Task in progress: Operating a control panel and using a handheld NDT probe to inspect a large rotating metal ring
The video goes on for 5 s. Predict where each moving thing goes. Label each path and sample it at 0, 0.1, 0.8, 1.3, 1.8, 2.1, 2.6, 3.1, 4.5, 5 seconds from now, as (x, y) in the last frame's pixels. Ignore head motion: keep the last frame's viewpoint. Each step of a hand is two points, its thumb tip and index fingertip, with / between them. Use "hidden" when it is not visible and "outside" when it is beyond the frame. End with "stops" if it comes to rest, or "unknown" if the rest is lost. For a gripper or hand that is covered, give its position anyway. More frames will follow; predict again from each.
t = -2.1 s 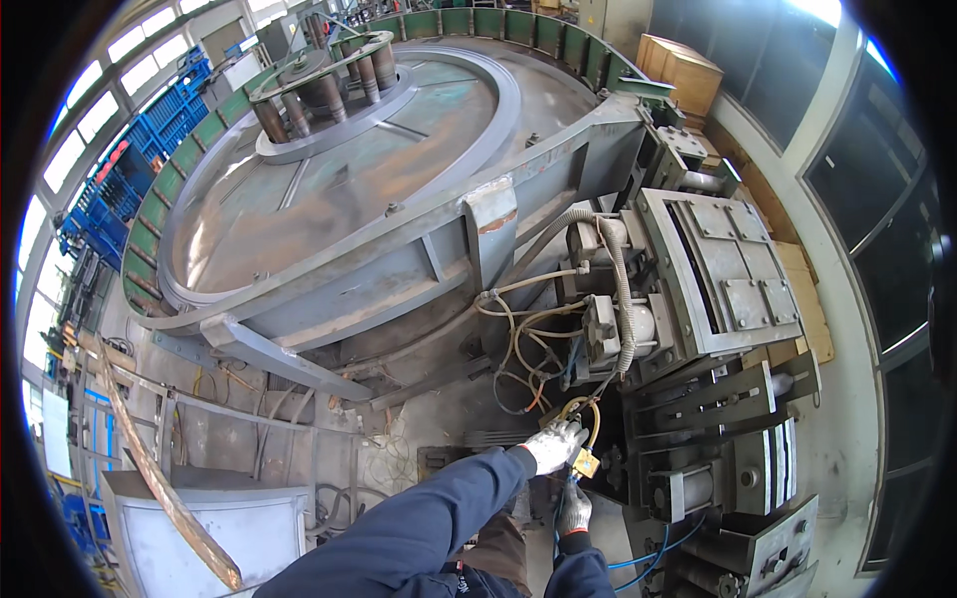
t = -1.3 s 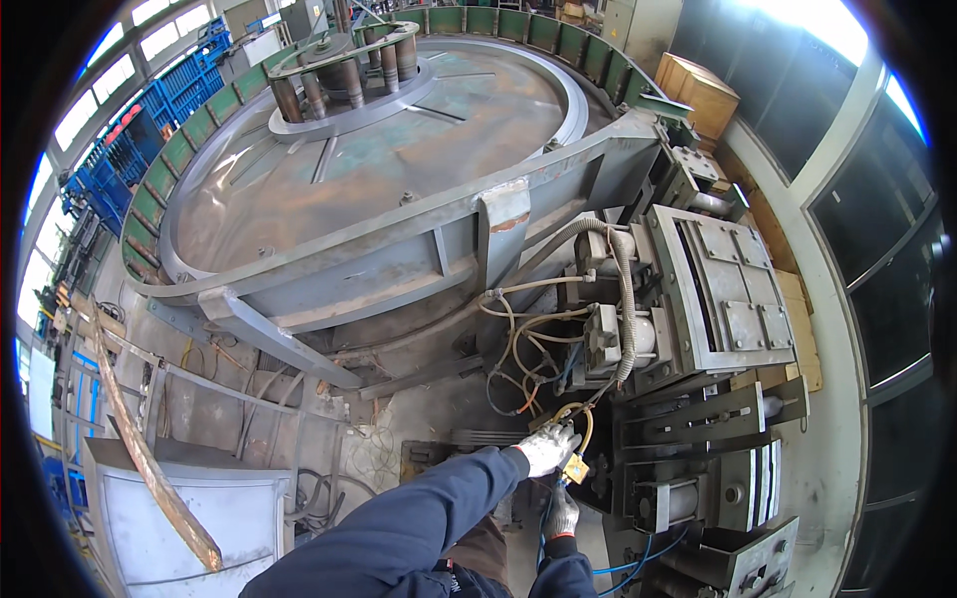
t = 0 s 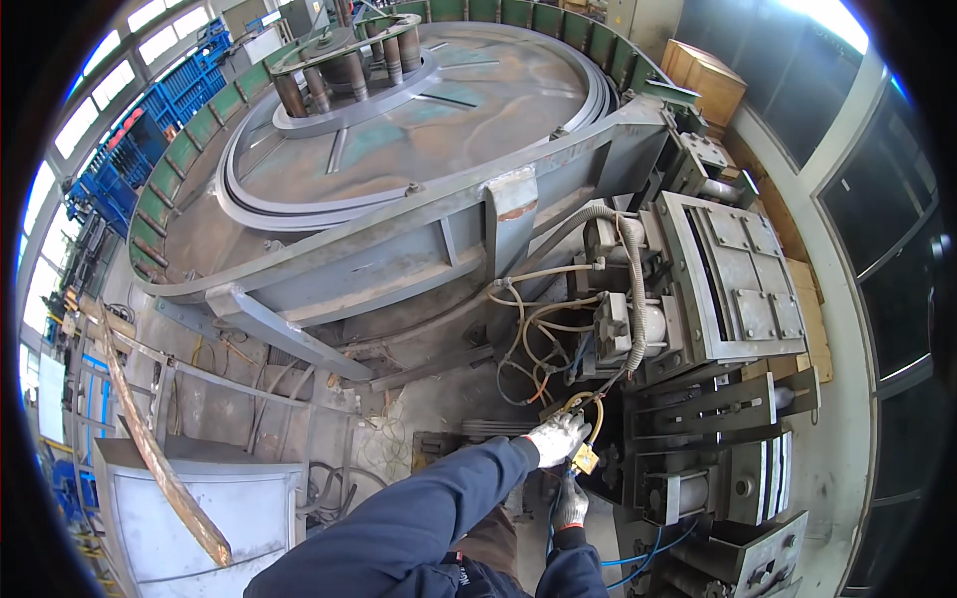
left hand: (571, 447)/(587, 425) (570, 447)/(587, 425) (571, 446)/(587, 426) (570, 448)/(587, 426) (573, 444)/(587, 427) (572, 444)/(589, 426) (571, 447)/(588, 425) (570, 448)/(592, 425) (529, 457)/(554, 427) (552, 444)/(588, 415)

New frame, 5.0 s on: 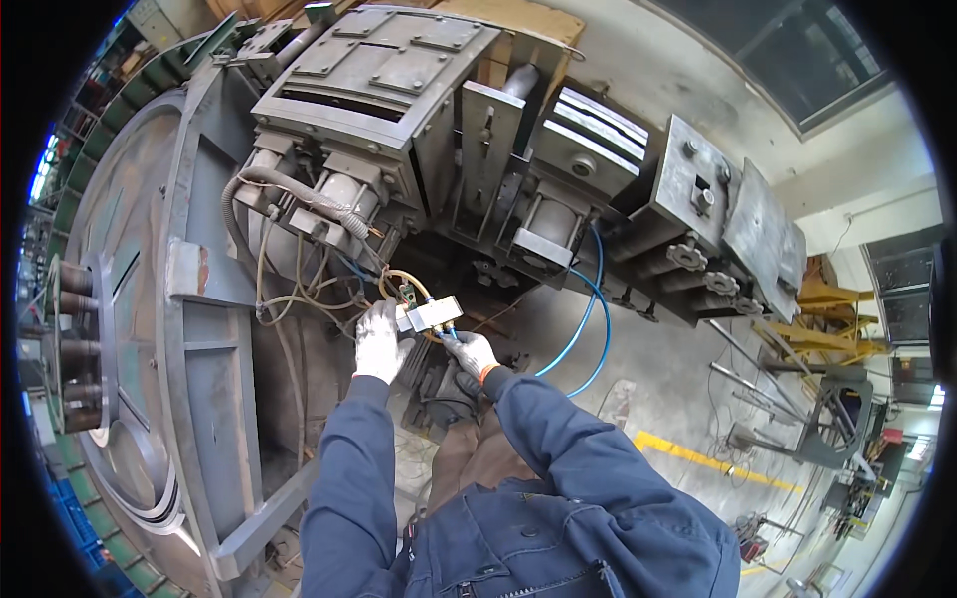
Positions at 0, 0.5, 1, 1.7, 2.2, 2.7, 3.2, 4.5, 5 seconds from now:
left hand: (407, 344)/(391, 299) (414, 342)/(405, 292) (412, 341)/(405, 304) (419, 331)/(412, 307) stops

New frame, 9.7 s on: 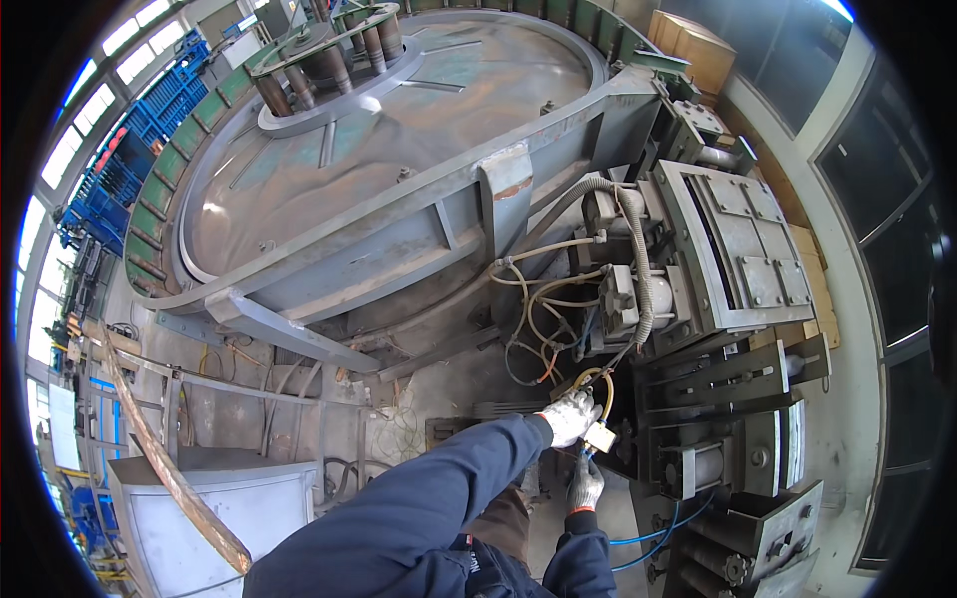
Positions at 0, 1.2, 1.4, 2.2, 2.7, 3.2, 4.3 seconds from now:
small metal control valve box with hoses: (598, 437) (599, 437) (598, 433) (599, 434) (596, 435) (595, 431) (583, 401)
left hand: (577, 428)/(593, 410) (568, 441)/(602, 404) (566, 441)/(602, 406) (578, 432)/(601, 405) (579, 422)/(598, 405) (587, 431)/(602, 421) (558, 389)/(591, 367)
right hand: (583, 455)/(575, 457) (583, 454)/(574, 455) (585, 451)/(575, 453) (585, 453)/(575, 456) (582, 454)/(574, 454) (576, 446)/(570, 446) (546, 450)/(554, 445)

